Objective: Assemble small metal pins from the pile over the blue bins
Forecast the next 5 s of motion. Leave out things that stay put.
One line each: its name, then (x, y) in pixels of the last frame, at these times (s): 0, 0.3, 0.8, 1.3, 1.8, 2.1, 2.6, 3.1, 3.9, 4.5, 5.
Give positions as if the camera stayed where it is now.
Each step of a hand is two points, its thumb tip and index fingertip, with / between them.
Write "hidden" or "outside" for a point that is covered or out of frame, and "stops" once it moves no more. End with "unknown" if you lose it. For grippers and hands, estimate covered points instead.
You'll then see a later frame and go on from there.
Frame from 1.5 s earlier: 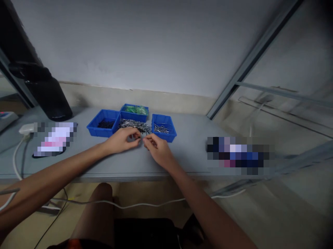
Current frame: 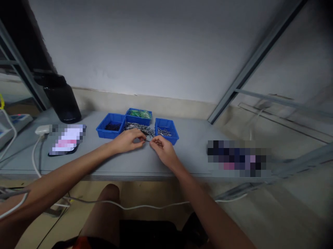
small metal pin: hidden hidden hidden (135, 138) (144, 140) (145, 143) (144, 141) (146, 144) (145, 144) stops
left hand: (144, 142)/(145, 142) (115, 122)/(114, 119) (143, 136)/(141, 138) (134, 138)/(133, 140) (139, 141)/(138, 143) (142, 143)/(141, 146) (141, 142)/(140, 144) (144, 145)/(146, 145) (143, 145)/(145, 145) (141, 145)/(142, 145) (143, 143)/(142, 144)
right hand: (150, 142)/(150, 144) (150, 144)/(148, 141) (149, 145)/(147, 143) (150, 144)/(148, 138) (150, 143)/(149, 141) (151, 143)/(148, 144) (151, 144)/(148, 146) (148, 146)/(146, 149) (148, 145)/(146, 149) (149, 144)/(147, 143) (152, 142)/(150, 143)

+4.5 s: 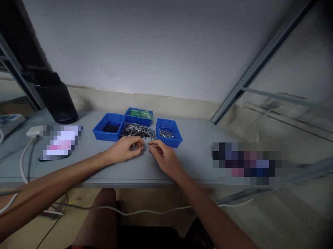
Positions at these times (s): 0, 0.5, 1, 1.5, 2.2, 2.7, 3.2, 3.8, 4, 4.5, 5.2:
left hand: (142, 149)/(142, 148) (143, 146)/(142, 147) (142, 145)/(142, 146) (141, 143)/(142, 144) (141, 141)/(142, 143) (142, 144)/(142, 145) (142, 149)/(143, 150) (141, 142)/(141, 144) (141, 142)/(142, 144) (141, 143)/(143, 144) (142, 150)/(142, 151)
right hand: (150, 147)/(147, 146) (153, 145)/(151, 145) (154, 144)/(151, 145) (154, 144)/(151, 145) (153, 144)/(150, 146) (156, 143)/(152, 144) (155, 145)/(150, 145) (154, 145)/(150, 146) (151, 147)/(148, 149) (149, 149)/(146, 152) (152, 147)/(148, 149)

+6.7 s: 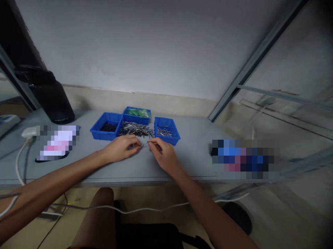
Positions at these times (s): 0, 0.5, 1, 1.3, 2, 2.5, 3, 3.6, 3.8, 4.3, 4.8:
left hand: (139, 148)/(140, 149) (139, 141)/(141, 141) (142, 149)/(144, 148) (139, 144)/(138, 144) (139, 149)/(140, 148) (134, 143)/(136, 141) (128, 135)/(131, 135) (130, 140)/(130, 141) (133, 142)/(130, 141) (129, 139)/(129, 139) (132, 142)/(132, 143)
right hand: (150, 144)/(147, 146) (148, 146)/(146, 149) (146, 149)/(143, 152) (146, 146)/(143, 144) (146, 146)/(143, 149) (169, 132)/(167, 130) (145, 152)/(140, 153) (144, 152)/(139, 153) (144, 152)/(139, 153) (144, 153)/(140, 154) (143, 154)/(140, 156)

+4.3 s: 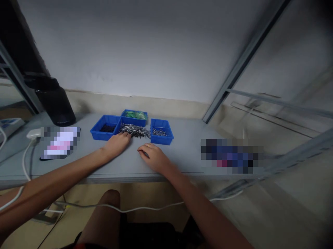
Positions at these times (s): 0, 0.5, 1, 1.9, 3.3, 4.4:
small metal pin: hidden (133, 140) (141, 144) (143, 142) (140, 148) (142, 145)
left hand: (128, 139)/(128, 140) (130, 143)/(131, 143) (139, 146)/(140, 145) (140, 146)/(141, 144) (140, 151)/(139, 151) (140, 145)/(141, 143)
right hand: (141, 152)/(138, 153) (141, 153)/(138, 155) (144, 148)/(141, 149) (145, 146)/(142, 144) (141, 151)/(139, 147) (146, 147)/(143, 148)

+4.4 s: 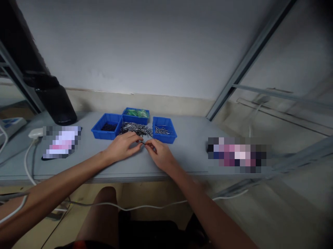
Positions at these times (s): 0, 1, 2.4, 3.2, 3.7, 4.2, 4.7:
left hand: (141, 144)/(143, 142) (141, 144)/(141, 143) (138, 139)/(141, 137) (133, 135)/(134, 138) (141, 133)/(143, 135) (147, 138)/(146, 140) (147, 139)/(147, 138)
right hand: (147, 146)/(145, 147) (147, 147)/(143, 147) (145, 150)/(142, 152) (145, 151)/(141, 152) (148, 146)/(145, 139) (151, 141)/(148, 138) (153, 139)/(151, 140)

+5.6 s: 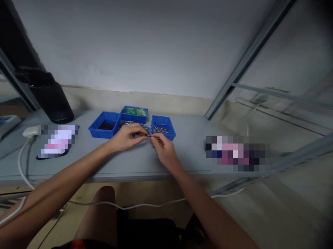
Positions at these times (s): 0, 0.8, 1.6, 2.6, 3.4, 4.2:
left hand: (146, 137)/(148, 136) (146, 142)/(147, 141) (146, 145)/(146, 143) (146, 136)/(147, 137) (145, 137)/(147, 136) (147, 143)/(148, 141)

